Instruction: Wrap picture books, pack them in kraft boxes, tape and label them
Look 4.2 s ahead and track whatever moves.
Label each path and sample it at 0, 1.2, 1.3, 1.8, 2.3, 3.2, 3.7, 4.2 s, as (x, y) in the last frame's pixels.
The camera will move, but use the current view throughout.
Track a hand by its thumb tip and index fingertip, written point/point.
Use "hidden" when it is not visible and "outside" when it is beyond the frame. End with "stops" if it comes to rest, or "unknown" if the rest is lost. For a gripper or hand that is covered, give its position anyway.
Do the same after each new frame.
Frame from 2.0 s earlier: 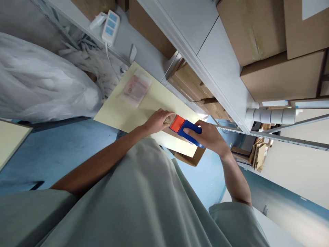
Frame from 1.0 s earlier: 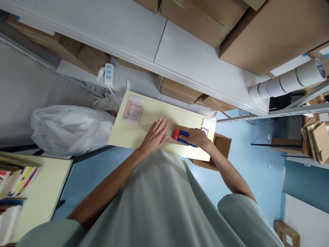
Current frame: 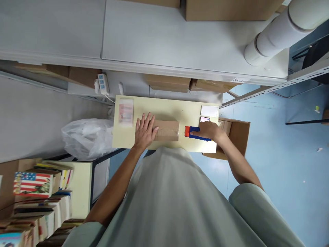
orange and blue tape dispenser: (196, 133) (188, 116) (186, 100) (166, 49) stops
small kraft box: (163, 130) (162, 131) (159, 133) (159, 133) (159, 131) (159, 123) (160, 125) (157, 119)
left hand: (158, 127)/(155, 116) (160, 120)/(158, 103) (162, 110)/(163, 90) (125, 74)/(126, 44) (144, 130)/(142, 127) (140, 134)/(142, 130) (143, 131)/(143, 123) (139, 123)/(135, 116)
right hand: (191, 134)/(200, 134) (185, 120)/(194, 122) (184, 105)/(195, 105) (169, 59)/(170, 42) (171, 126)/(183, 122) (176, 136)/(177, 132) (178, 132)/(178, 129) (173, 126)/(178, 124)

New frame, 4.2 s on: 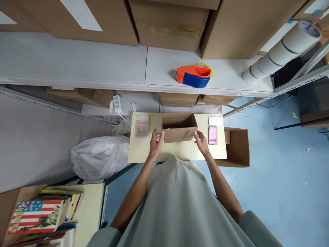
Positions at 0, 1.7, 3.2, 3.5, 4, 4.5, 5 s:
small kraft box: (178, 128) (177, 133) (176, 132) (176, 136) (176, 134) (178, 136) (179, 136)
wrapped pink picture book: (142, 126) (140, 126) (181, 134) (181, 134) (178, 135) stops
left hand: (163, 132)/(157, 128) (147, 126)/(139, 128) (170, 135)/(173, 134) (169, 138)/(172, 133) (162, 141)/(157, 135) (166, 142)/(167, 138) (166, 142)/(169, 139)
right hand: (195, 132)/(195, 131) (198, 147)/(199, 148) (194, 137)/(191, 132) (194, 137)/(191, 134) (195, 139)/(193, 137) (187, 141)/(184, 141) (188, 139)/(191, 129)

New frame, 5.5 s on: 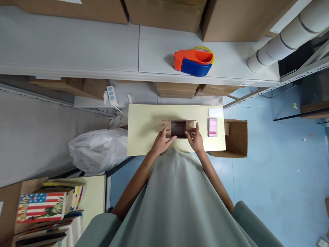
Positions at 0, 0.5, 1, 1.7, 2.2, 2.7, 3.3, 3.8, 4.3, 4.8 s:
orange and blue tape dispenser: (194, 62) (194, 62) (194, 62) (194, 62) (194, 62) (194, 62) (193, 63) (194, 62) (187, 113) (187, 128)
left hand: (173, 137)/(169, 125) (173, 136)/(163, 116) (170, 130)/(167, 124) (169, 127)/(166, 126) (168, 126)/(165, 126) (166, 126)/(164, 128) (160, 82)/(167, 77) (157, 88)/(163, 83) (157, 126)/(156, 117) (158, 134)/(160, 135)
right hand: (186, 132)/(196, 120) (186, 133)/(196, 116) (189, 129)/(190, 121) (190, 127)/(190, 126) (188, 128)/(189, 128) (192, 128)/(190, 129) (196, 68)/(201, 58) (188, 74)/(195, 62) (179, 126)/(184, 114) (181, 138)/(183, 125)

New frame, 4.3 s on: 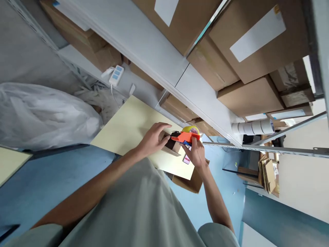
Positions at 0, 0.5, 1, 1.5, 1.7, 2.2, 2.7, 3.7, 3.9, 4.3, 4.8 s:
orange and blue tape dispenser: (187, 136) (182, 148) (176, 151) (188, 156) (190, 155) (196, 154) (189, 148) (176, 154) (174, 154) (174, 156) (174, 156)
small kraft box: (172, 146) (172, 146) (172, 146) (172, 146) (172, 146) (172, 146) (166, 142) (170, 147) stops
left hand: (168, 135)/(172, 128) (164, 142)/(165, 143) (163, 140)/(161, 144) (158, 138)/(157, 142) (157, 136)/(156, 140) (147, 130)/(146, 133) (155, 132)/(153, 137) (163, 150)/(168, 141) (165, 150)/(169, 141) (165, 151)/(171, 141) (160, 149)/(165, 147)
right hand: (181, 144)/(187, 136) (175, 154)/(181, 144) (170, 153)/(179, 152) (177, 154)/(188, 159) (177, 152)/(189, 159) (184, 149)/(197, 156) (175, 141)/(188, 149) (165, 148)/(178, 154) (163, 148)/(176, 154) (163, 150)/(177, 155) (164, 150)/(177, 155)

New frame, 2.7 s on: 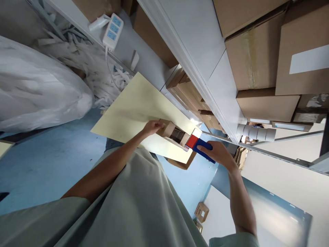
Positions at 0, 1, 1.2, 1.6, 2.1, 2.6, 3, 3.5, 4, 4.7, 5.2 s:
orange and blue tape dispenser: (200, 148) (190, 153) (189, 153) (188, 155) (188, 154) (202, 158) (194, 150) (189, 149) (199, 151) (191, 147) (192, 144)
small kraft box: (173, 134) (177, 139) (178, 138) (178, 140) (176, 140) (176, 142) (176, 142) (180, 144) stops
left hand: (166, 125)/(162, 128) (174, 145)/(179, 136) (176, 145)/(180, 136) (176, 145)/(182, 136) (170, 142)/(174, 140) (169, 144)/(173, 140) (168, 143)/(173, 136) (183, 143)/(182, 132) (181, 141)/(181, 131) (183, 142)/(180, 131) (179, 141)/(173, 129)
right hand: (197, 146)/(207, 154) (189, 154)/(198, 159) (187, 154)/(197, 159) (187, 156)/(197, 160) (187, 155)/(196, 159) (199, 156)/(204, 161) (192, 150)/(196, 153) (189, 149)/(190, 148) (198, 151)/(199, 151) (190, 148)/(191, 148) (192, 144)/(190, 147)

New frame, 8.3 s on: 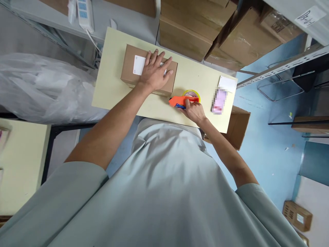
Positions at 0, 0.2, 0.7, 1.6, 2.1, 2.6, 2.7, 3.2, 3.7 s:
orange and blue tape dispenser: (185, 100) (184, 100) (185, 100) (181, 105) (186, 90) (160, 106) (160, 107) (187, 87) (185, 89)
small kraft box: (149, 71) (149, 71) (149, 70) (145, 81) (144, 78) (145, 82) (145, 82) (146, 84) (143, 84)
left hand: (173, 72)/(168, 59) (171, 70)/(164, 49) (173, 73)/(175, 60) (165, 88)/(169, 86) (157, 72)/(154, 63) (166, 79)/(167, 74) (166, 81)/(168, 76) (165, 83)/(168, 77) (155, 67)/(149, 61)
right hand: (181, 103)/(185, 99) (178, 106)/(184, 101) (179, 106)/(185, 101) (178, 108)/(179, 106) (181, 95)/(185, 90) (160, 111)/(157, 113) (160, 112)/(157, 114) (188, 92)/(185, 89) (185, 94)/(183, 92)

